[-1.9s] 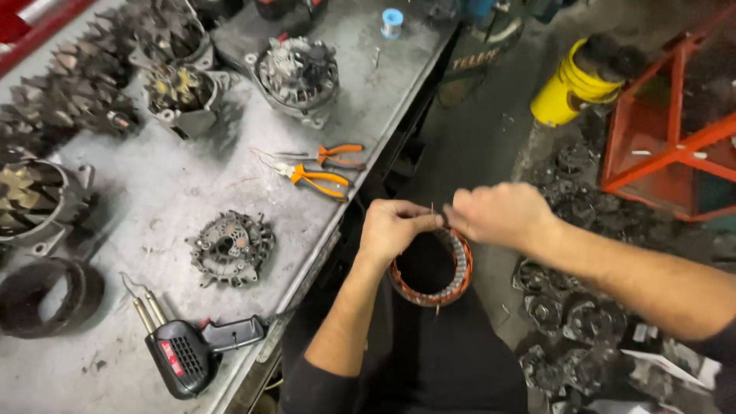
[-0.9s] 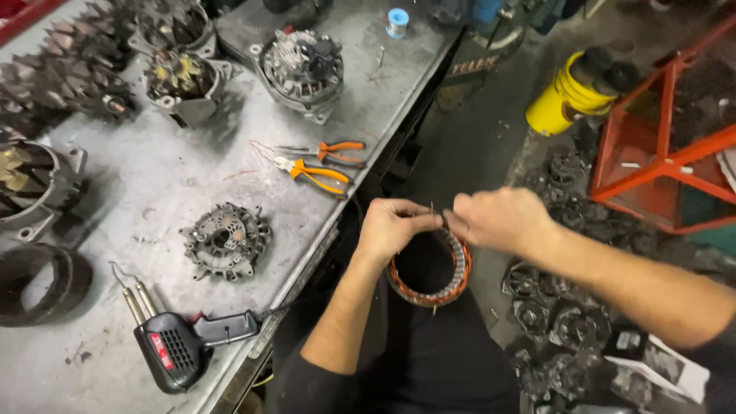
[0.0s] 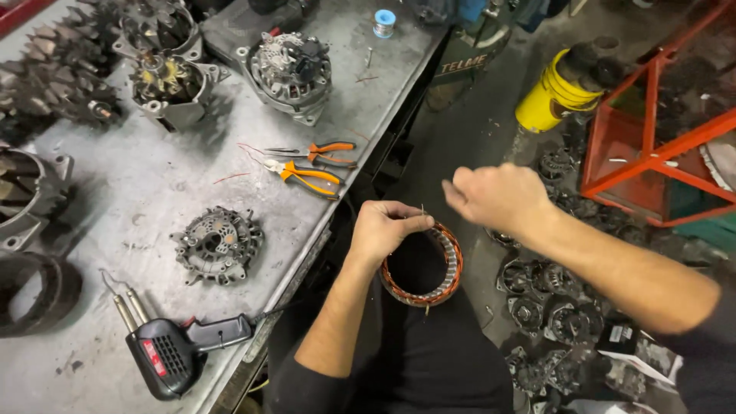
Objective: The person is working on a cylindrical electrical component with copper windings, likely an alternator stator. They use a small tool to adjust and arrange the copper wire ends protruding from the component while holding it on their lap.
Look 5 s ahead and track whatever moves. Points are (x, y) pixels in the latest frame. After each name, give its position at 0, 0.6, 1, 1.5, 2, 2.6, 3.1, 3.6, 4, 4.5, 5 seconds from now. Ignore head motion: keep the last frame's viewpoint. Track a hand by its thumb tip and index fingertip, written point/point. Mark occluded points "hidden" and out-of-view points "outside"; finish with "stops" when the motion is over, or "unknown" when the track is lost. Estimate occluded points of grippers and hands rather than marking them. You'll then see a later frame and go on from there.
copper-wound alternator stator ring: (421, 265) (422, 270) (412, 264) (412, 268) (422, 292) (405, 294) (412, 300) (407, 282) (372, 281) (390, 280) (394, 279)
small dark scraping tool: hidden hidden (450, 206) (459, 245) (483, 289) (458, 316) (437, 338) (476, 303) (454, 246) (470, 254) hidden
left hand: (432, 227)/(420, 218) (432, 228)/(419, 218) (423, 229)/(413, 214) (419, 235)/(408, 222) (410, 243)/(411, 236) (391, 225)/(381, 211) (425, 261)/(413, 247) (420, 267)/(414, 239) (430, 246)/(413, 253) (442, 256)/(433, 273) (448, 259)/(437, 273)
right hand: (451, 198)/(474, 194) (443, 219)/(468, 210) (456, 210)/(476, 217) (443, 256)/(449, 236) (476, 343)/(461, 255) (415, 342)/(441, 284) (399, 338)/(438, 289) (442, 317)/(447, 282) (462, 253)/(449, 245) (474, 262)/(475, 247) (471, 258)/(484, 264)

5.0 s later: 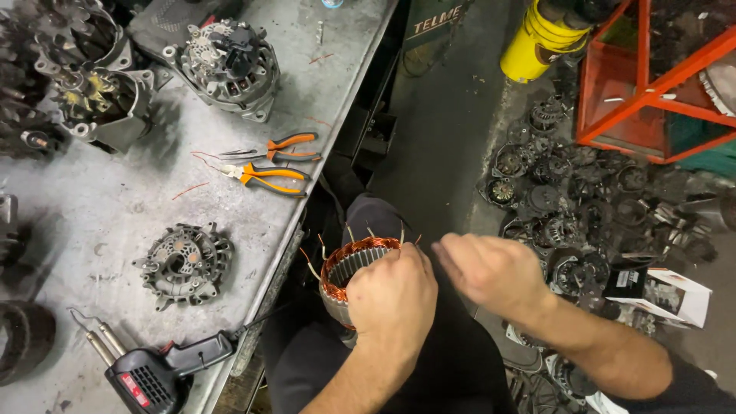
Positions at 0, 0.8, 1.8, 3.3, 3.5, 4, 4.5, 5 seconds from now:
copper-wound alternator stator ring: (359, 279) (359, 277) (357, 280) (356, 278) (354, 279) (365, 288) (379, 289) (380, 283)
small dark scraping tool: hidden hidden hidden (443, 218) (445, 229) (448, 257) (456, 262) (463, 266)
left hand: (415, 251)/(405, 266) (415, 254)/(406, 270) (412, 254)/(405, 270) (412, 255)/(404, 270) (414, 251)/(405, 272) (424, 270)/(412, 256) (437, 280)/(424, 261) (438, 272)/(425, 256)
right hand: (440, 246)/(454, 251) (459, 224)/(471, 242) (447, 234)/(459, 238) (442, 229)/(455, 234) (438, 233)/(456, 243) (453, 258)/(466, 264) (470, 269)/(487, 279) (469, 263)/(484, 270)

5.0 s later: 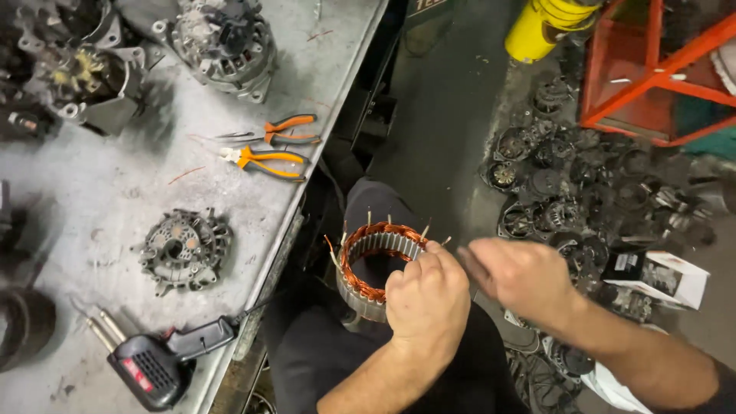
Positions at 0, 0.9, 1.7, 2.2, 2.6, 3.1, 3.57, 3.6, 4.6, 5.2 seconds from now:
copper-wound alternator stator ring: (381, 270) (378, 274) (376, 278) (376, 276) (376, 272) (376, 274) (367, 263) (365, 262) (346, 255) (358, 261)
small dark scraping tool: (466, 253) (492, 211) (478, 227) (469, 237) (465, 239) (461, 241) (457, 244) (455, 242) hidden hidden
left hand: (440, 259)/(427, 243) (433, 257)/(421, 244) (434, 263)/(423, 245) (436, 266)/(424, 244) (433, 261)/(424, 243) (432, 253)/(423, 255) (422, 241)/(414, 262) (420, 239)/(412, 262) (396, 243)/(383, 264) (410, 245)/(399, 264)
right hand: (472, 250)/(487, 257) (496, 210)/(507, 226) (475, 234)/(492, 251) (467, 243)/(485, 255) (471, 247)/(486, 257) (481, 235)/(498, 253) (451, 243)/(469, 252) (450, 241)/(469, 251) (422, 227)/(443, 238) (454, 209)/(472, 232)

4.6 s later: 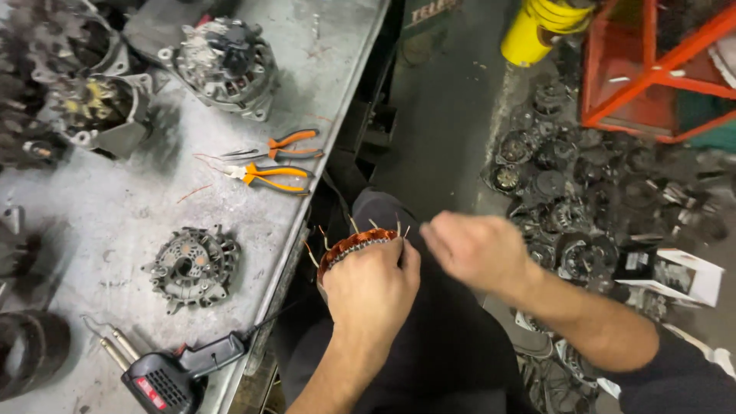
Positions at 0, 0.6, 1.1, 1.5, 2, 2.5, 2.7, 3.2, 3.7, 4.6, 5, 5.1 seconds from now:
copper-wound alternator stator ring: (357, 262) (367, 268) (375, 283) (381, 285) (379, 280) (369, 276) (356, 271) (405, 291) (415, 291) (381, 299) (386, 301) (387, 296)
small dark scraping tool: hidden hidden hidden (455, 259) (454, 254) (481, 230) (473, 249) (480, 280) (472, 269) (454, 241) (415, 241) (415, 236)
left hand: (404, 249)/(392, 270) (418, 251)/(407, 269) (425, 254)/(419, 266) (436, 264)/(427, 257) (431, 259)/(426, 264) (413, 256)/(410, 276) (387, 249)/(380, 270) (393, 259)/(385, 277) (400, 257)/(399, 260) (383, 268)/(380, 265) (370, 256)/(378, 242) (373, 257)/(378, 240)
right hand: (429, 233)/(450, 243) (459, 214)/(478, 236) (466, 235)/(488, 252) (462, 255)/(480, 263) (464, 248)/(478, 255) (478, 221)/(489, 228) (461, 246)/(466, 249) (428, 310)/(466, 272) (418, 311)/(445, 263) (430, 254)/(431, 233) (390, 250)/(388, 246) (390, 248)/(388, 244)

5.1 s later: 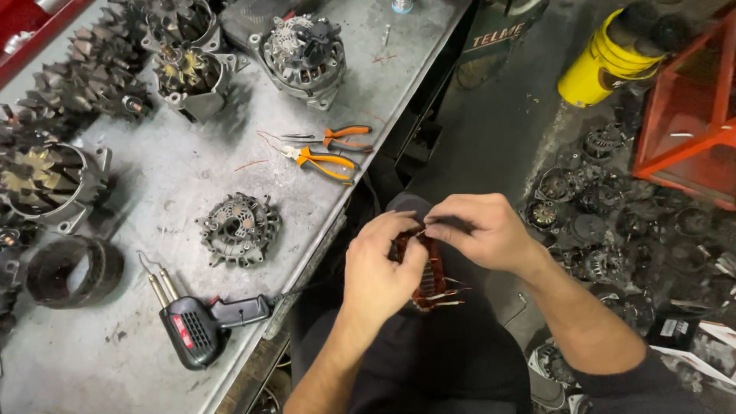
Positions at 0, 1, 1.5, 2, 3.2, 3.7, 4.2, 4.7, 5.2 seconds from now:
copper-wound alternator stator ring: (419, 273) (421, 265) (431, 267) (440, 256) (443, 269) (440, 268) stops
small dark scraping tool: (453, 223) (467, 212) (472, 203) (515, 187) hidden hidden hidden (473, 219) (469, 218)
left hand: (412, 235)/(418, 221) (447, 224)/(441, 214) (455, 218)/(446, 210) (453, 217)/(443, 211) (451, 221)/(451, 215) (445, 222)/(448, 216) (443, 224)/(446, 219) (444, 225)/(447, 220) (435, 241)/(436, 228)
right hand: (428, 230)/(426, 227) (474, 221)/(466, 216) (488, 220)/(482, 210) (521, 193)/(516, 191) (477, 213)/(486, 222) (470, 212)/(485, 223) (472, 215)/(491, 230) (473, 215)/(483, 227) (459, 227)/(452, 221)

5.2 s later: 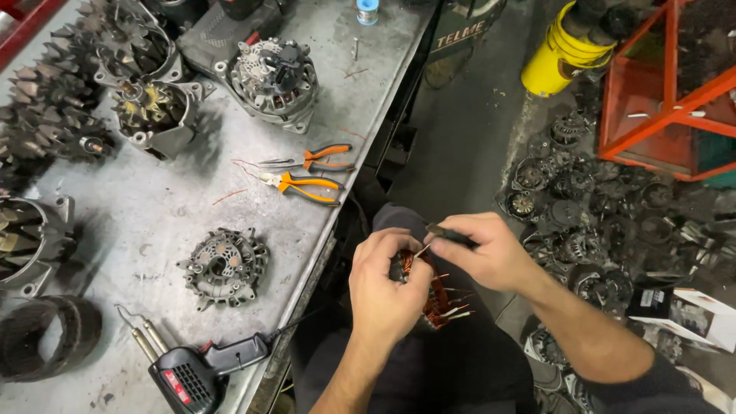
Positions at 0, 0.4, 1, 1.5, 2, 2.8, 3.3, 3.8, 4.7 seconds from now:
copper-wound alternator stator ring: (421, 296) (409, 299) (415, 287) (418, 286) (416, 288) (406, 276) (412, 250) stops
small dark scraping tool: (450, 235) (437, 225) (438, 222) (438, 245) (443, 227) (451, 199) (468, 227) (474, 226) (442, 178)
left hand: (418, 265)/(417, 251) (414, 264)/(417, 251) (411, 256)/(413, 249) (409, 253)/(411, 247) (407, 253)/(409, 246) (398, 225)/(404, 220) (381, 205)/(385, 201) (390, 208)/(397, 193) (386, 211)/(390, 199)
right hand: (441, 245)/(432, 239) (427, 242)/(426, 246) (447, 232)/(439, 245) (439, 241)/(446, 240) (444, 234)/(453, 242) (453, 213)/(463, 219) (423, 288)/(444, 224) (431, 290)/(470, 245) (458, 187)/(456, 193)

